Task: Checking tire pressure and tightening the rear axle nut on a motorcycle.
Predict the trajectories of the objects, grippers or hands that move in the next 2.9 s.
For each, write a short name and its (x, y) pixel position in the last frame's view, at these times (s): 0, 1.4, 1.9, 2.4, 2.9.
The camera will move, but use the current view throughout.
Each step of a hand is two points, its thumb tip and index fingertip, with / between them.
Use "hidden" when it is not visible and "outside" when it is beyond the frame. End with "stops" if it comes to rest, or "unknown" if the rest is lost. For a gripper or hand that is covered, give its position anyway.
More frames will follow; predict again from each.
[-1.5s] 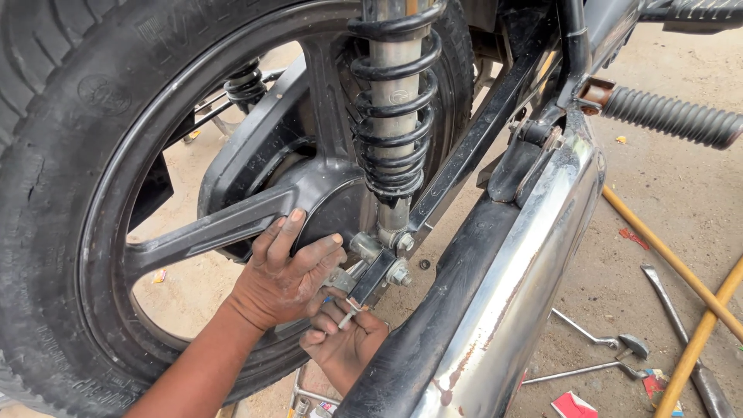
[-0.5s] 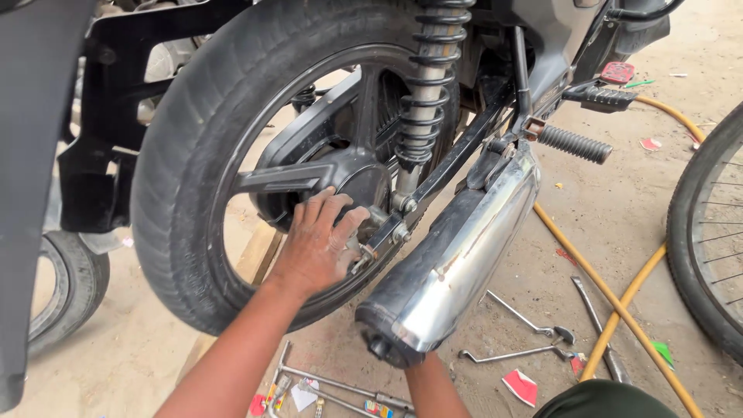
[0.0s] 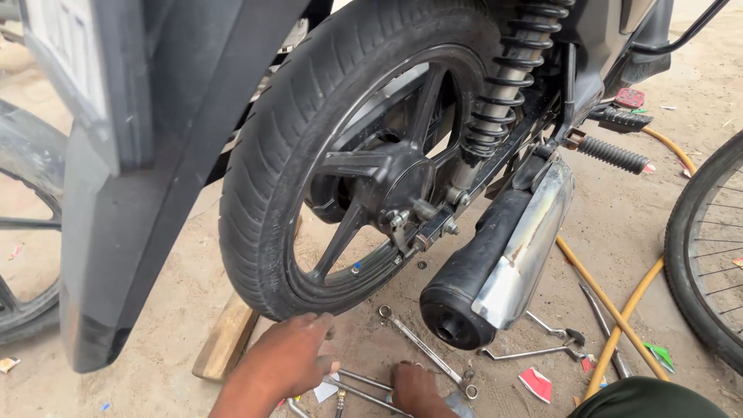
T-handle socket wrench: (358, 379) (317, 332) (330, 322) (339, 325) (356, 304)
double-ended ring spanner: (426, 351) (419, 343) (408, 317) (425, 333) (444, 350)
left hand: (335, 372)/(330, 332) (318, 329)/(311, 329) (333, 314)/(332, 327) (338, 315)/(339, 345) (359, 304)/(361, 323)
right hand: (397, 389)/(399, 381) (398, 318)/(413, 282) (387, 326)/(404, 301) (371, 287)/(364, 300) (370, 281)/(365, 294)

